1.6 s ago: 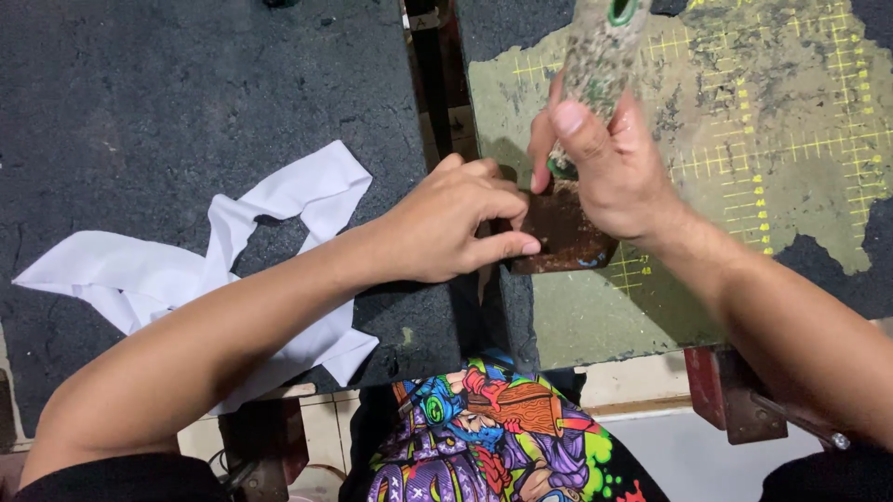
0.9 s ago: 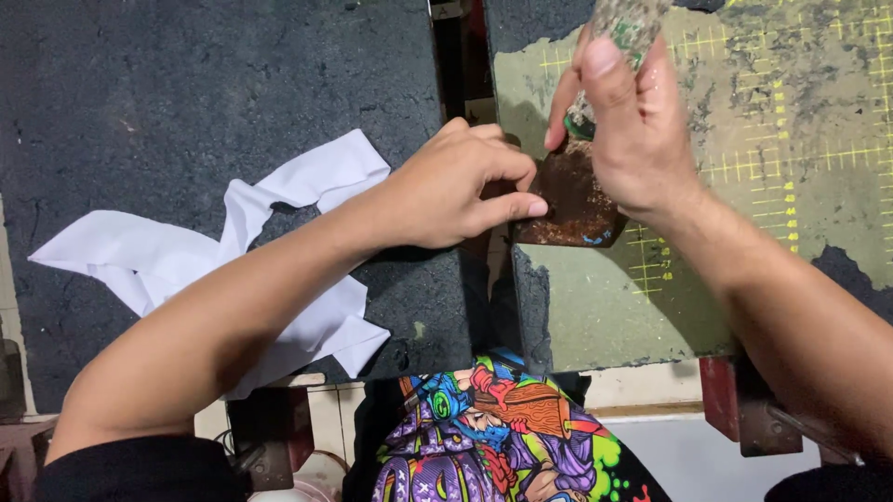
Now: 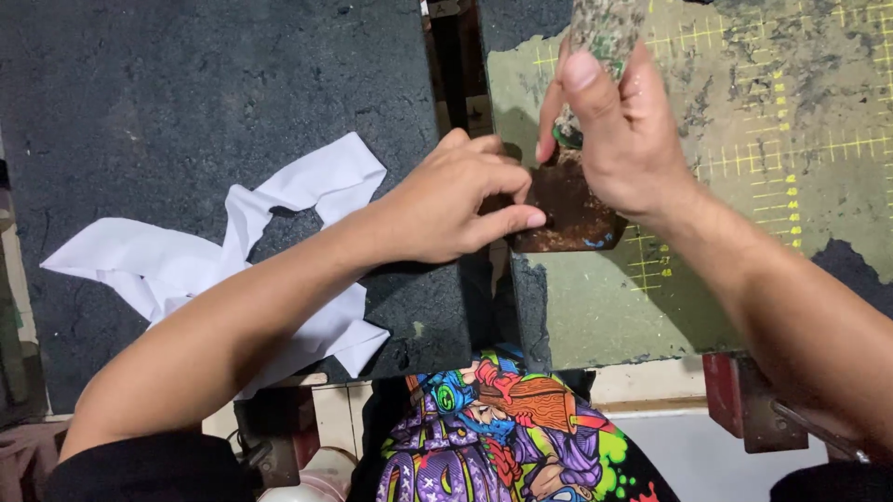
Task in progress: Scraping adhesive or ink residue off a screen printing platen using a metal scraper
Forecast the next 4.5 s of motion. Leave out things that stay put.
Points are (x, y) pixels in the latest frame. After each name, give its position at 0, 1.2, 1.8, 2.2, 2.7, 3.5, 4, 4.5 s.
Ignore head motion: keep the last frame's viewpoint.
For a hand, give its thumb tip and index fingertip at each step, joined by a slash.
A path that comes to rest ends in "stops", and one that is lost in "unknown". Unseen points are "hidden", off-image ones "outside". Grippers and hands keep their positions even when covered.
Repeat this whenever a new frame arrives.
rusty metal scraper: (573, 137) (567, 140) (679, 118) (669, 125) (674, 118) (705, 103) (730, 98) (728, 102)
left hand: (543, 221)/(508, 216) (533, 221)/(494, 214) (513, 246)/(516, 227) (529, 248)/(497, 253) (533, 261)/(504, 256) unknown
right hand: (573, 54)/(556, 113) (554, 65)/(550, 54) outside/(703, 30) outside/(687, 55) outside outside outside outside

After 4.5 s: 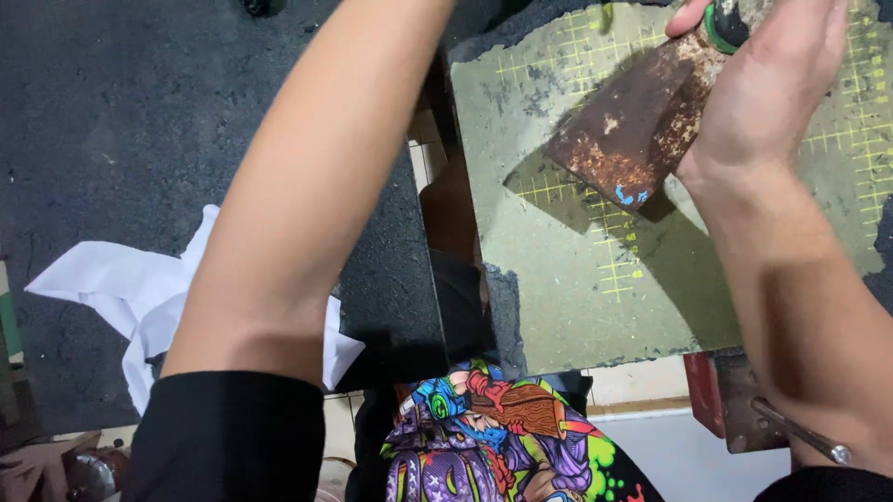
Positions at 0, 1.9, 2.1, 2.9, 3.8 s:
rusty metal scraper: (660, 98) hidden (650, 91) (587, 149) (617, 150)
left hand: (477, 33)/(472, 34) (501, 248)/(539, 166) (496, 342)/(528, 242) (496, 353)/(509, 268) (492, 349)/(516, 264)

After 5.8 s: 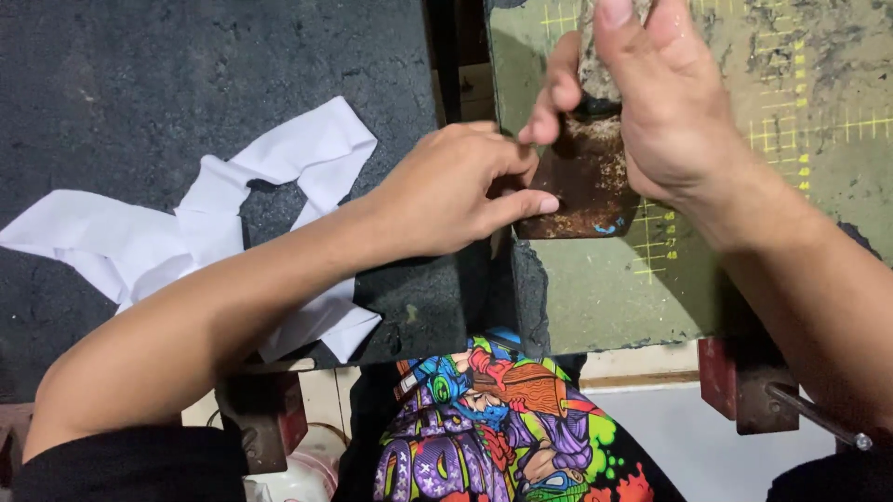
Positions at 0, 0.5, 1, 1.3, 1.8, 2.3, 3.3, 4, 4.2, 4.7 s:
rusty metal scraper: (593, 125) (588, 116) (586, 123) (582, 127) (597, 110) (570, 134) (574, 131) (575, 123) (573, 126) (584, 114)
left hand: (554, 207)/(505, 202) (552, 205)/(512, 191) (548, 219)/(505, 207) (546, 229)/(503, 217) (550, 199)/(503, 195) (545, 226)/(499, 215) (548, 222)/(502, 212) (546, 216)/(502, 209) (546, 226)/(494, 220) (544, 208)/(495, 203)
right hand: (607, 12)/(611, 28) outside/(600, 9) (585, 7)/outside (581, 27)/outside outside (573, 25)/(569, 20) (576, 21)/(576, 31) (584, 14)/(587, 37) (577, 29)/(578, 32) outside/(603, 24)

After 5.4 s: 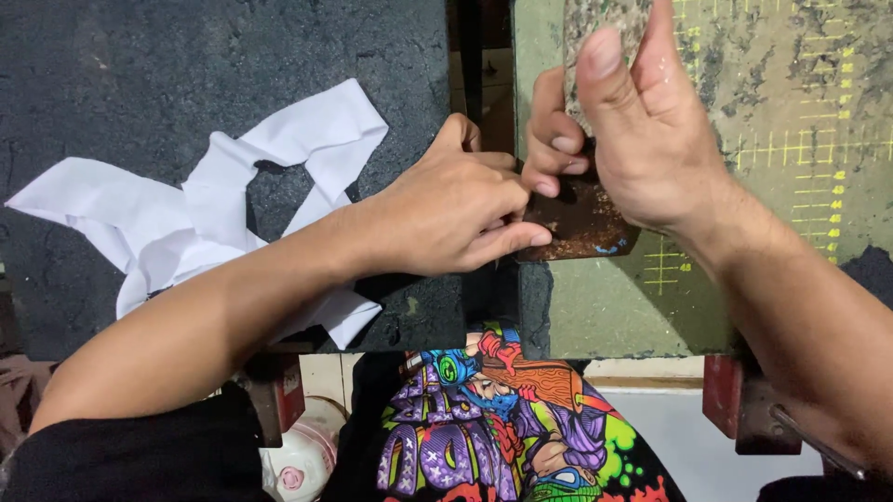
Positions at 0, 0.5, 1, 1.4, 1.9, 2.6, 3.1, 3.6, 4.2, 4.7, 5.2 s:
rusty metal scraper: (586, 142) (615, 143) (611, 147) (629, 139) (602, 144) (613, 137) (592, 138) (587, 146) (586, 143) (622, 150) (608, 150)
left hand: (546, 238)/(485, 231) (563, 226)/(514, 216) (559, 245)/(505, 231) (562, 234)/(509, 230) (549, 251)/(495, 239) (547, 227)/(496, 216) (544, 230)/(499, 218) (541, 244)/(499, 228) (537, 250)/(487, 236) (554, 239)/(506, 230) (550, 248)/(511, 232)
right hand: (590, 48)/(586, 31) (642, 36)/(633, 46) (624, 80)/outside (654, 26)/(628, 7) (605, 69)/outside (640, 41)/outside (618, 27)/outside (594, 51)/outside (592, 58)/(583, 0) (679, 17)/outside (634, 60)/(633, 8)

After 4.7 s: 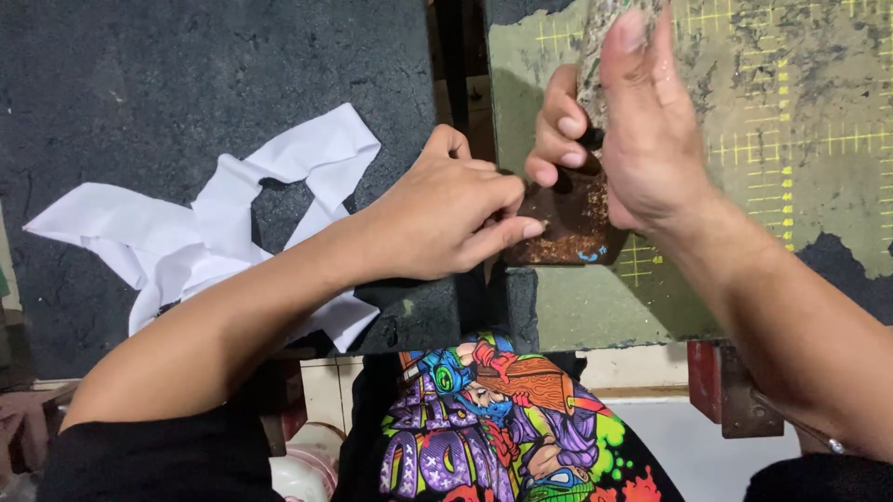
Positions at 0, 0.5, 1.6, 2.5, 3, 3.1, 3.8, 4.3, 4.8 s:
rusty metal scraper: (590, 142) (579, 145) (599, 150) (589, 150) (595, 157) (595, 155) (591, 153) (574, 151) (584, 140)
left hand: (538, 230)/(495, 226) (536, 241)/(499, 230) (546, 237)/(501, 234) (541, 253)/(496, 246) (547, 250)/(501, 242) (547, 252)/(498, 244) (540, 247)/(503, 241) (532, 254)/(491, 243) (537, 251)/(493, 247)
right hand: (624, 24)/(607, 6) (593, 64)/(592, 24) (635, 35)/(651, 7) (599, 76)/(572, 8) (620, 77)/(639, 19) (618, 86)/(608, 33) (622, 61)/(601, 80) (586, 89)/(582, 100) (608, 48)/(565, 45)

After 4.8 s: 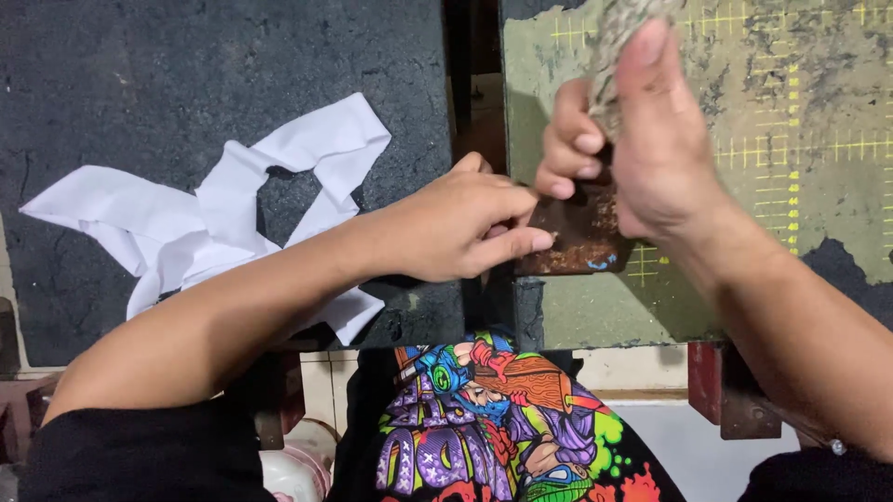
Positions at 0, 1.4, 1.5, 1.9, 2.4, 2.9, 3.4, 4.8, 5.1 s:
rusty metal scraper: (600, 142) (593, 151) (591, 151) (587, 153) (583, 155) (579, 160) (630, 134) (657, 140) (656, 157)
left hand: (545, 252)/(501, 247) (545, 260)/(501, 246) (544, 261)/(511, 244) (542, 260)/(493, 245) (544, 251)/(496, 240) (544, 255)/(499, 244) (540, 204)/(535, 208) (499, 322)/(538, 281) (513, 343)/(551, 290)
right hand: (630, 51)/(583, 48) (604, 115)/(575, 50) (605, 119)/(563, 36) (592, 104)/(574, 64) (585, 74)/(587, 36) (584, 75)/(581, 69) (707, 3)/(633, 99) (718, 27)/(700, 37) (687, 31)/(710, 40)

